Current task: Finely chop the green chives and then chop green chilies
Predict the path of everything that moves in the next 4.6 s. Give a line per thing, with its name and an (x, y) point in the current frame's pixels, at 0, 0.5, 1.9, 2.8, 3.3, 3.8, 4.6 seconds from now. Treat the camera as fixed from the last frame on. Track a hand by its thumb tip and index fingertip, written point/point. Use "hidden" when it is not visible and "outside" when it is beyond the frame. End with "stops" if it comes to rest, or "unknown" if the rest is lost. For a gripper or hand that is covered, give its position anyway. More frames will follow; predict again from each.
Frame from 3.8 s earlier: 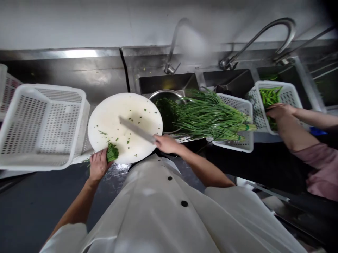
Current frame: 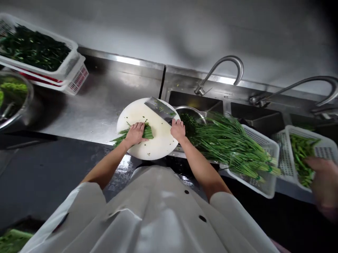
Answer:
steel cleaver with dark handle: (162, 110) (163, 129) (154, 120) (152, 120) (151, 123) (150, 128) (144, 127)
left hand: (147, 139)/(144, 123) (156, 136)/(152, 119) (152, 126)/(153, 125) (150, 126)/(151, 125) (148, 127)/(149, 125) (147, 128)/(149, 128) (143, 129)/(144, 127)
right hand: (174, 128)/(172, 121) (171, 151)/(171, 143) (166, 144)/(168, 141) (164, 143)/(166, 139) (164, 145)/(165, 141) (163, 148)/(164, 144) (158, 148)/(160, 143)

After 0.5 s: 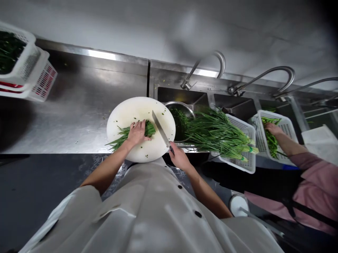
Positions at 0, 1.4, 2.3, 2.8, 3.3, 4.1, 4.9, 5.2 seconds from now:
steel cleaver with dark handle: (162, 131) (151, 123) (149, 124) (149, 127) (148, 133) (142, 133) (140, 137) (134, 131)
short bunch of green chive leaves: (133, 134) (129, 138) (128, 138) (128, 139) (127, 141) (124, 142) (125, 143) (122, 144)
left hand: (151, 136)/(145, 120) (145, 127)/(147, 126) (143, 128)/(144, 126) (142, 129)/(143, 127) (141, 130)/(142, 129) (137, 132)/(137, 130) (135, 135)/(136, 132) (136, 136)/(137, 134)
right hand: (170, 150)/(168, 142) (164, 144)/(165, 141) (162, 143)/(162, 139) (162, 146)/(163, 141) (162, 149)/(162, 144) (157, 150)/(158, 144) (160, 157)/(161, 153) (152, 150)/(153, 144)

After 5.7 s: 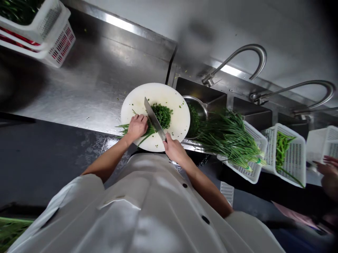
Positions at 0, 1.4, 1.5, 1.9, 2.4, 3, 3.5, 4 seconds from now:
steel cleaver with dark handle: (155, 119) (197, 109) (198, 108) (147, 110) (198, 116) (205, 114) (177, 127) (198, 115)
short bunch of green chive leaves: (137, 129) (132, 123) (131, 127) (132, 138) (130, 132) (138, 126) (132, 130) (144, 128)
left hand: (146, 124)/(147, 122) (143, 126)/(140, 118) (140, 126)/(139, 125) (138, 138)/(141, 136) (136, 133)/(138, 131) (144, 127)/(148, 123) (141, 136)/(143, 127) (156, 128)/(157, 125)
right hand: (164, 143)/(165, 138) (199, 125)/(199, 124) (196, 126)/(196, 124) (155, 125)/(154, 122) (200, 135)/(198, 133) (206, 131)/(205, 130) (183, 147)/(181, 144) (199, 132)/(199, 131)

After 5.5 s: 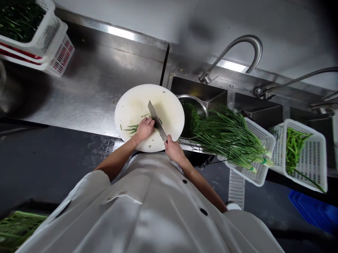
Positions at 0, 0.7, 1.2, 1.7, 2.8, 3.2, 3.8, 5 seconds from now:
steel cleaver with dark handle: (157, 122) (150, 125) (151, 126) (149, 130) (145, 127) (194, 113) (146, 112) (158, 115)
short bunch of green chive leaves: (141, 127) (140, 128) (141, 127) (139, 128) (137, 134) hidden hidden hidden
white perforated chive basket: (252, 151) (252, 151) (252, 151) (252, 151) (252, 151) (252, 151) (252, 151) (233, 139)
left hand: (152, 126)/(153, 125) (149, 129)/(150, 129) (146, 129)/(147, 127) (144, 131)/(146, 130) (140, 134)/(141, 134) (139, 134)/(142, 132) (135, 134)/(135, 134) (197, 155)/(198, 155)
right hand: (167, 144)/(168, 141) (164, 146)/(164, 143) (163, 147)/(164, 142) (162, 151)/(162, 146) (158, 146)/(159, 140) (196, 130)/(196, 129) (155, 130)/(159, 124) (257, 162)/(253, 158)

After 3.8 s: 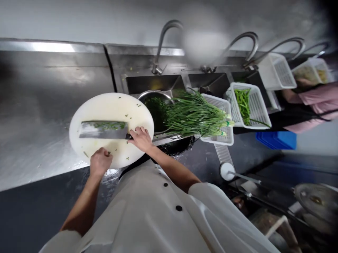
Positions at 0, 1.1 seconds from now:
steel cleaver with dark handle: (106, 130) (121, 127)
left hand: (108, 155)/(107, 156) (179, 144)/(180, 144)
right hand: (128, 142)/(130, 134) (224, 128)/(221, 126)

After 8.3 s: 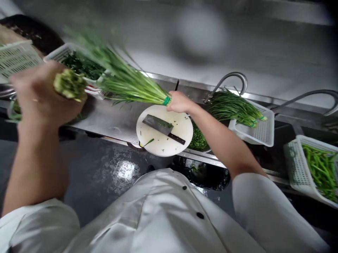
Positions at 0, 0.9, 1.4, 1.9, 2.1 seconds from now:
steel cleaver with dark handle: (161, 126) (161, 126) (159, 124) (187, 129) (196, 130)
banded bundle of green chives: hidden (146, 115) (147, 105) (122, 96) (117, 97)
banded bundle of green chives: (128, 81) (148, 110) (149, 103) (124, 94) (119, 95)
right hand: (167, 111)/(167, 102) (171, 120)/(170, 113) (171, 138)/(169, 134) unknown

